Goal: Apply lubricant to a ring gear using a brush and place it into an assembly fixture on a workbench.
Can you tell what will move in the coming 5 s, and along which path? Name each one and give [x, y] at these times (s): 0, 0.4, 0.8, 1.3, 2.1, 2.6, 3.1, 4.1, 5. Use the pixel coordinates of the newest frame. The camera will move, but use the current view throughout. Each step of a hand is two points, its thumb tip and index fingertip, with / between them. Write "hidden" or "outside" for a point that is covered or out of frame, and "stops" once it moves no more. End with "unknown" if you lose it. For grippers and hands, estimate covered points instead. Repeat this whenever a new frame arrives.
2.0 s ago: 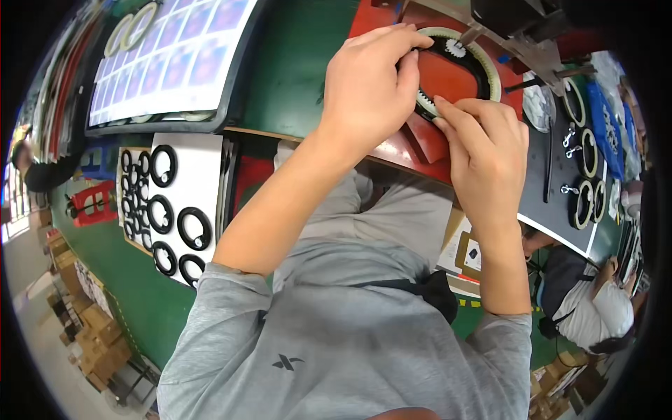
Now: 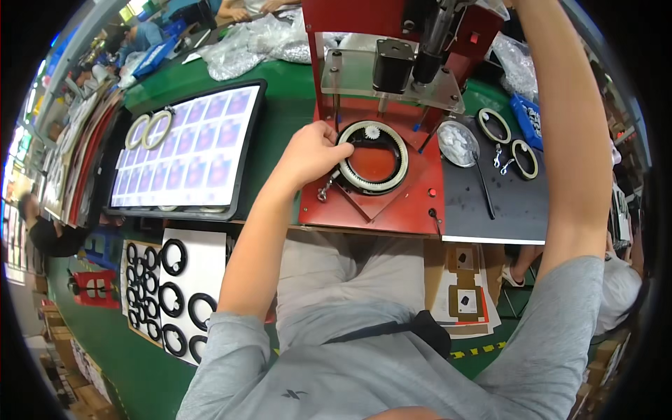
assembled cream ring gear and black housing: [372, 156] [367, 202] [464, 217] [549, 209] [551, 201] stops
black ring housing with white pinion: [203, 312] [203, 312] [203, 312] [203, 312] [203, 304] [266, 269] [375, 158] stops
cream ring gear with metal clip: [158, 129] [158, 129] [158, 129] [158, 129] [158, 129] [158, 129] [158, 129] [210, 153] [311, 269]
left hand: [351, 151]/[338, 147] [345, 235]/[337, 207] [403, 280]/[409, 258] [374, 285]/[373, 281] [222, 299]/[214, 310] [251, 283]/[251, 269] [188, 133]/[173, 121] [224, 142]/[212, 160] [284, 253]/[284, 268]

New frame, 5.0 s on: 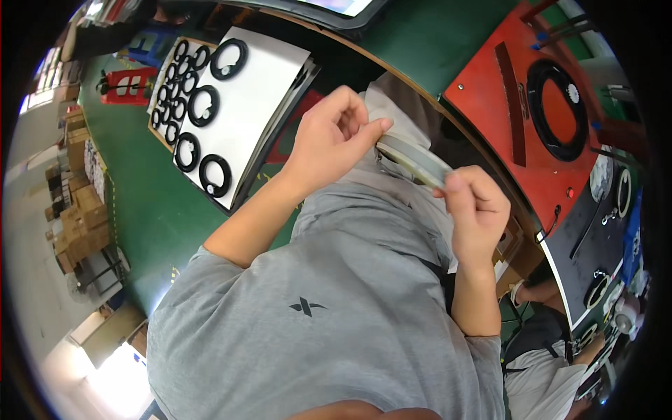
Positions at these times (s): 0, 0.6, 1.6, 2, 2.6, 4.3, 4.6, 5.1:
cream ring gear with metal clip: [415, 163] [536, 207] [521, 174] [519, 171] [541, 216] [510, 274] [507, 225] [486, 150]
black-handled lubricant brush: [588, 226] [588, 226] [592, 217] [603, 196] [592, 253] [509, 321] [596, 238] [589, 219]
left hand: [383, 117]/[371, 134] [458, 164]/[478, 145] [477, 148]/[490, 128] [474, 148]/[490, 127] [489, 157]/[524, 142] [473, 239]/[495, 257] [462, 169]/[502, 169] [439, 110]/[465, 87]
right hand: [445, 177]/[439, 186] [570, 242]/[538, 243] [587, 231]/[587, 235] [604, 211]/[605, 210] [588, 276]/[589, 264] [539, 333]/[540, 313] [589, 260]/[592, 246] [583, 235]/[590, 236]

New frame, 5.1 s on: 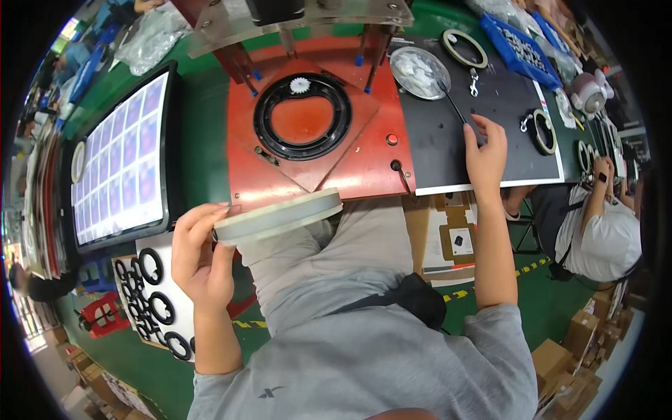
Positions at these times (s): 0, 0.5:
cream ring gear with metal clip: [278, 217] [311, 135]
black-handled lubricant brush: [457, 110] [440, 127]
left hand: [229, 233]/[220, 209] [270, 145]/[255, 140]
right hand: [468, 126]/[474, 118] [291, 185]/[295, 158]

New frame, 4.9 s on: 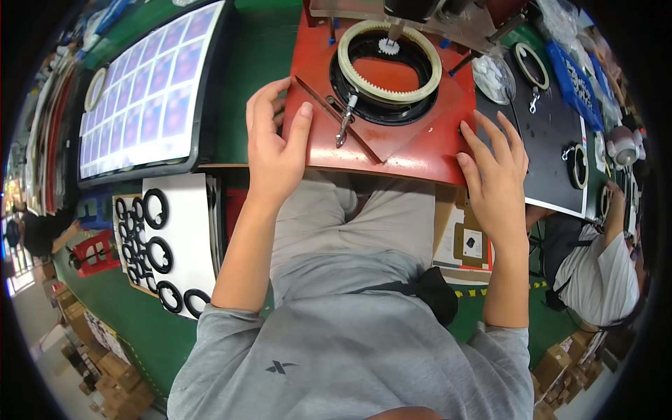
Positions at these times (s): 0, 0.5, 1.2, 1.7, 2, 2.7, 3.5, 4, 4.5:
cream ring gear with metal clip: [390, 62] [390, 62] [388, 64] [388, 62] [387, 61] [384, 62] [386, 71] [384, 75] [392, 72]
left hand: [306, 106]/[292, 84] [315, 110]/[295, 86] [370, 107]/[374, 98] [349, 110]/[350, 102] [355, 105]/[350, 98] [351, 114]/[356, 107] [339, 132]/[358, 104] [344, 110]/[340, 94] [350, 66]/[359, 50]
right hand: [464, 156]/[469, 129] [471, 143]/[476, 116] [416, 102]/[411, 89] [404, 102]/[400, 88] [408, 97]/[402, 84] [411, 100]/[405, 86] [402, 115]/[394, 98] [392, 118]/[386, 102] [393, 118]/[383, 99]

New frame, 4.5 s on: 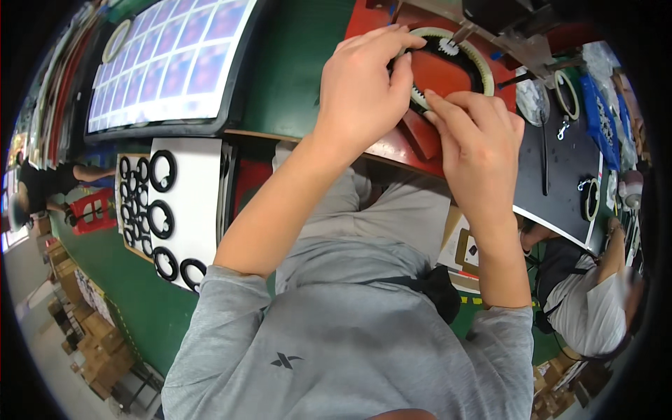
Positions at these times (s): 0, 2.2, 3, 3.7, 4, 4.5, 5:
black ring housing with white pinion: [443, 79] [417, 150] [578, 193] [590, 150] [585, 150] [586, 157] [586, 157]
cream ring gear with metal clip: [446, 73] [422, 160] [581, 193] [589, 148] [586, 148] [588, 157] [588, 157]
black ring housing with white pinion: [162, 170] [162, 170] [162, 170] [162, 170] [165, 167] [202, 179] [362, 149]
left hand: [404, 57]/[416, 44] [383, 198]/[388, 144] [376, 223]/[380, 210] [191, 182]/[183, 184] [190, 158]/[173, 155] [209, 181]/[207, 185] [219, 124]/[234, 82]

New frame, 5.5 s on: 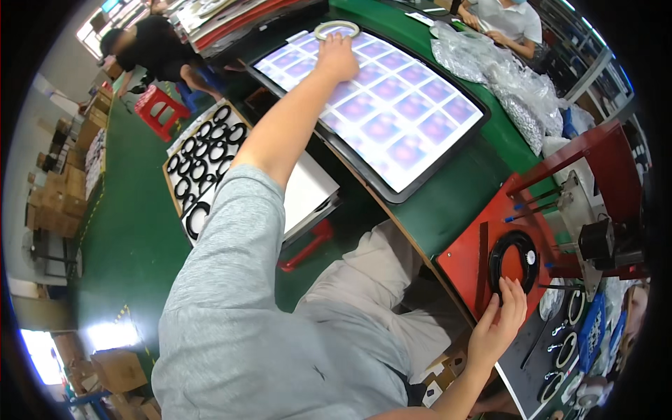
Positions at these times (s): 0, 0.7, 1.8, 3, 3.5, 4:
cream ring gear with metal clip: [336, 30] [343, 47] [326, 267] [382, 327] [417, 318] [449, 314]
paper sheet with purple printed squares: [378, 103] [380, 111] hidden [435, 394] [422, 386] [422, 386]
left hand: [352, 58]/[346, 35] [366, 55]/[350, 50] [305, 297]/[261, 262] [389, 285]/[358, 303] [408, 274]/[407, 297] [415, 294]/[425, 296]
right hand: [497, 299]/[504, 281] [401, 182]/[410, 151] unknown

